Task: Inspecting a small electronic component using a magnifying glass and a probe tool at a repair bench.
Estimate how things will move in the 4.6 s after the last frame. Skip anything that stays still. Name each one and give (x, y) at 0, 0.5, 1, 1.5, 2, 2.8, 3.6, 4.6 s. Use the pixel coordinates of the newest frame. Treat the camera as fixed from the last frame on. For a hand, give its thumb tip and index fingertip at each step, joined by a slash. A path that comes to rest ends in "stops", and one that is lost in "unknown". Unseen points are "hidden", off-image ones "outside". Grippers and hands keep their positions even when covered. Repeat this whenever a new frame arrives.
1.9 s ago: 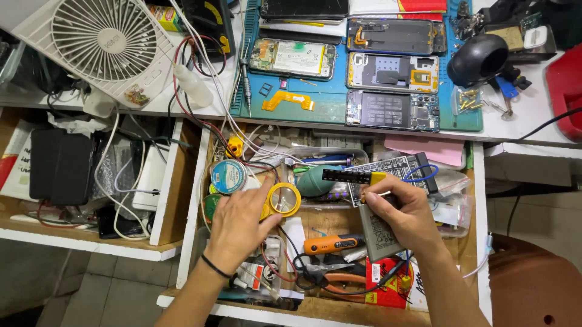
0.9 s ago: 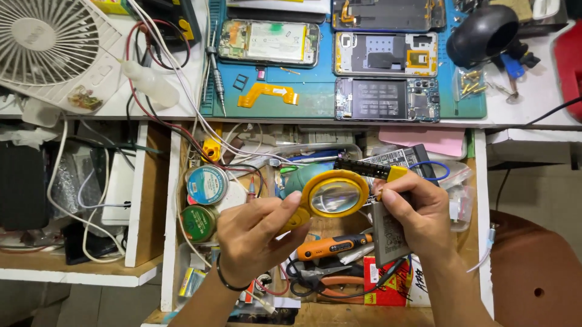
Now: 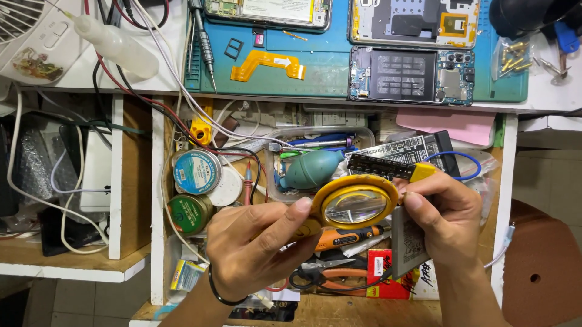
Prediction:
yellow magnifying glass: (338, 211) (263, 167) (243, 201) stops
grey phone battery: (409, 241) (410, 239) (400, 256) (385, 250) (356, 243) (345, 247) (366, 255) (367, 257)
black connector strip with yellow plug and blue cable: (391, 168) (392, 167) (367, 195) (374, 185) (373, 178) (382, 181) (356, 185) (357, 180)
left hand: (319, 223)/(303, 203) (260, 190)/(248, 160) (312, 201)/(327, 191) (334, 198)/(341, 196) (333, 195)/(342, 192) (339, 200)/(349, 198) (334, 221)/(339, 206) (338, 215)/(338, 205)
right hand: (411, 196)/(407, 195) (411, 195)/(406, 194) (385, 216)/(385, 219) (369, 212)/(364, 210) (351, 207)/(347, 209) (348, 210)/(344, 215) (343, 223)/(343, 227) (343, 219)/(345, 229)

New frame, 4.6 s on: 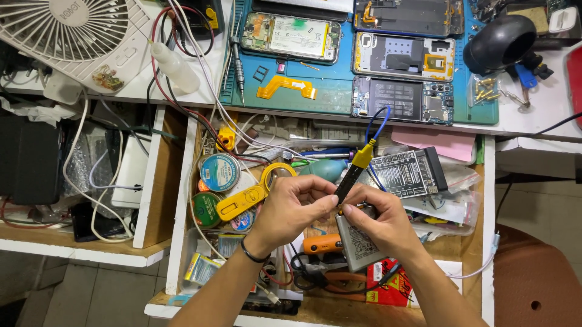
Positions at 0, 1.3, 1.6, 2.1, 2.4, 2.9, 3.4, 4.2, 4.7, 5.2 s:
grey phone battery: (362, 239) (362, 240) (364, 241) (366, 240) (368, 240) (368, 241) (367, 239) (357, 228) (352, 230) (355, 233)
black connector strip with yellow plug and blue cable: (354, 174) (358, 179) (360, 180) (361, 176) (357, 171) (357, 172) (359, 174) (361, 180) (365, 191) (370, 193)
left hand: (338, 201)/(338, 194) (339, 203)/(344, 196) (344, 212)/(343, 199) (350, 202)/(350, 191) (345, 202)/(346, 191) (342, 200)/(346, 188) (342, 202)/(347, 190) (338, 201)/(346, 191) (341, 206)/(346, 199) (342, 207)/(349, 201)
right hand: (342, 206)/(343, 216) (342, 210)/(341, 215) (341, 210)/(343, 219) (350, 207)/(348, 215) (352, 204)/(352, 215) (348, 207)/(348, 216) (348, 207)/(348, 215) (349, 207)/(348, 213) (353, 215)/(350, 221) (349, 214)/(351, 217)

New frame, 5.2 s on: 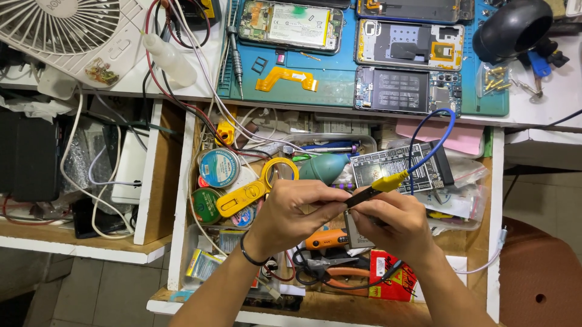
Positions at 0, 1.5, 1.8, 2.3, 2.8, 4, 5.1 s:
grey phone battery: (358, 230) (363, 231) (365, 232) (370, 236) (374, 240) (369, 239) (371, 236)
black connector strip with yellow plug and blue cable: (374, 189) (374, 189) (372, 185) (366, 169) (364, 169) (366, 171) (363, 164)
left hand: (345, 204)/(352, 198) (342, 200)/(353, 196) (342, 201)/(350, 195) (344, 200)/(350, 185) (345, 201)/(349, 184) (349, 205)/(350, 188) (346, 196)/(349, 173)

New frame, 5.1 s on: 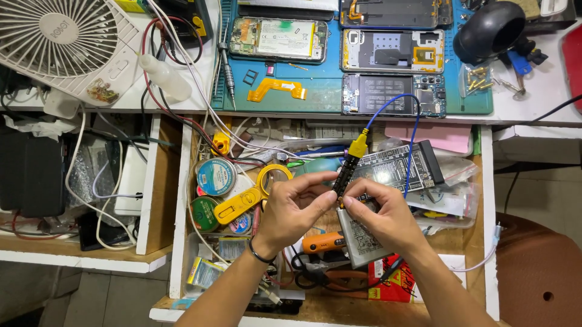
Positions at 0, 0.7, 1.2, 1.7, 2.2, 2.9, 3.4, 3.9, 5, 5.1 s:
yellow magnifying glass: (255, 193) (255, 193) (255, 193) (255, 193) (255, 193) (267, 188) (240, 167) (319, 191) (322, 198) (321, 198)
grey phone battery: (362, 234) (363, 237) (371, 232) (371, 234) (392, 238) (389, 242) (392, 235) stops
black connector strip with yellow plug and blue cable: (351, 164) (352, 167) (352, 169) (351, 171) (350, 187) (352, 184) (357, 175) (374, 176) (366, 179) (366, 179)
left hand: (335, 196)/(337, 174) (336, 198)/(337, 182) (331, 196)/(336, 181) (331, 196)/(337, 183) (315, 191)/(327, 181) (270, 202)/(262, 172) (247, 188)/(215, 147) (318, 206)/(299, 181) (314, 215)/(294, 190) (315, 215)/(294, 190)
right hand: (344, 200)/(342, 208) (344, 202)/(343, 210) (353, 195)/(351, 205) (354, 195)/(352, 205) (370, 205)/(367, 209) (368, 208)/(363, 210) (371, 196)/(367, 199) (378, 199)/(375, 199) stops

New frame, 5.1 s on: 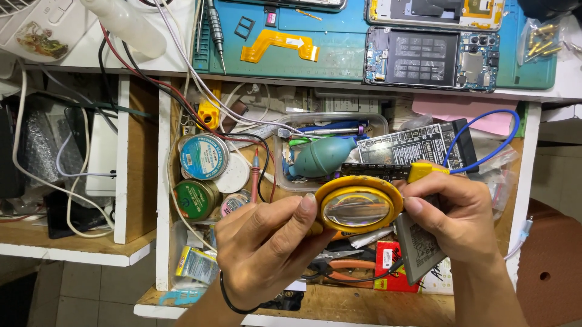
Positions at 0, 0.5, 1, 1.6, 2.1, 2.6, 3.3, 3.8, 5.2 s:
yellow magnifying glass: (346, 210) (355, 207) (360, 209) (365, 211) (369, 213) (380, 219) (383, 220) (382, 220) (265, 159)
grey phone battery: (421, 243) (418, 247) (417, 249) (419, 249) (419, 251) (419, 256) (419, 257) (419, 257) (418, 245)
left hand: (333, 227)/(311, 202) (339, 228)/(322, 201) (345, 228)/(328, 201) (351, 231)/(333, 204) (354, 232)/(338, 205) (362, 234)/(347, 210) (365, 235)/(350, 210) (364, 236)/(350, 211) (271, 176)/(247, 145)
right hand: (408, 201)/(403, 199) (408, 206)/(402, 202) (408, 207)/(403, 203) (413, 212)/(403, 202) (419, 219)/(402, 202) (425, 224)/(403, 202) (411, 216)/(402, 204) (414, 218)/(402, 205) (406, 202)/(399, 202)

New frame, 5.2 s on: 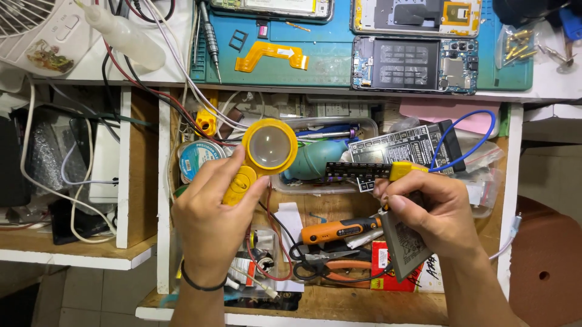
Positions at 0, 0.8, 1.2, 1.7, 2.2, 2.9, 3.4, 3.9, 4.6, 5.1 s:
yellow magnifying glass: (258, 162) (254, 185) stops
grey phone battery: (406, 240) (401, 236) (385, 234) (384, 232) (383, 234) (382, 235) (378, 235) (386, 232) stops
black connector strip with yellow plug and blue cable: (375, 171) (382, 175) (357, 174) (361, 175) (360, 180) (356, 180) (356, 180) (362, 179) stops
left hand: (265, 178)/(241, 148) (356, 191)/(362, 179) (349, 207)/(352, 188) (353, 206)/(357, 180) (347, 205)/(357, 183) (352, 194)/(359, 184) (351, 191)/(358, 188) (350, 189)/(360, 181) stops
right hand: (392, 199)/(387, 200) (384, 196)/(377, 197) (368, 190)/(365, 198) (368, 187)/(366, 197) (366, 190)/(362, 197) (363, 193)/(364, 204) (360, 192)/(361, 204) (370, 190)/(369, 197) stops

